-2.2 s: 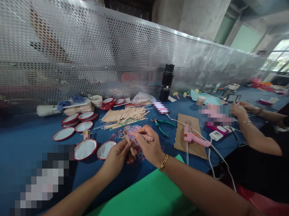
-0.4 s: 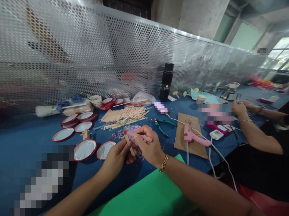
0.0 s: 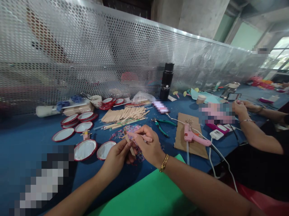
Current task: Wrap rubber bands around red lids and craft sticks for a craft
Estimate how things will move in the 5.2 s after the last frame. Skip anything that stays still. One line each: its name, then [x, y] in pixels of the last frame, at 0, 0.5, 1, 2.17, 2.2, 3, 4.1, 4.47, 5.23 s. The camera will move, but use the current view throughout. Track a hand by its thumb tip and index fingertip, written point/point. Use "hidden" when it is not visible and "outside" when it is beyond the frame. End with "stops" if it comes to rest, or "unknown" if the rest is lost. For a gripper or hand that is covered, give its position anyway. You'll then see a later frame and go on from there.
wooden craft stick: [130, 146] [130, 146] [130, 146] [130, 145] [131, 145] [134, 148] [137, 149] [136, 149] [135, 151]
left hand: [136, 141]/[135, 151] [136, 142]/[136, 152] [136, 141]/[136, 151] [135, 142]/[135, 151] [135, 142]/[135, 151] [139, 145]/[138, 152] stops
right hand: [134, 134]/[136, 137] [135, 134]/[136, 136] [135, 135]/[135, 136] [132, 138]/[130, 133] [132, 139]/[131, 133] [132, 141]/[132, 134] [135, 140]/[136, 133] [133, 141]/[135, 134] [132, 143]/[133, 136]

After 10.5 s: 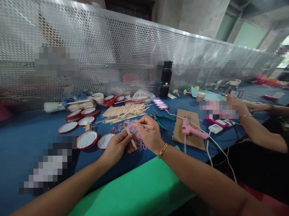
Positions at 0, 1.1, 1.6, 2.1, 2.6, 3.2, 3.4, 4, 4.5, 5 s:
right hand: [135, 124]/[137, 128] [135, 123]/[136, 127] [134, 124]/[136, 127] [135, 122]/[137, 126] [135, 122]/[137, 126] [136, 122]/[138, 126] [135, 122]/[137, 126] [135, 124]/[137, 128] [136, 123]/[138, 127] [132, 123]/[130, 122]

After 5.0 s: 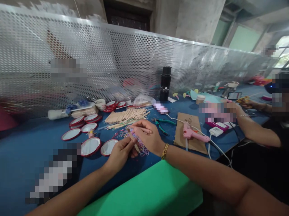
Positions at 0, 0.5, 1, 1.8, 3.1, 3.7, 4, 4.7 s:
pink pen-shaped craft knife: [143, 130] [144, 133] [145, 137] [145, 134] [144, 135] stops
right hand: [135, 129]/[132, 128] [137, 131]/[134, 131] [139, 136]/[138, 135] [139, 133]/[139, 135] [138, 133]/[139, 136] [136, 135]/[138, 138] stops

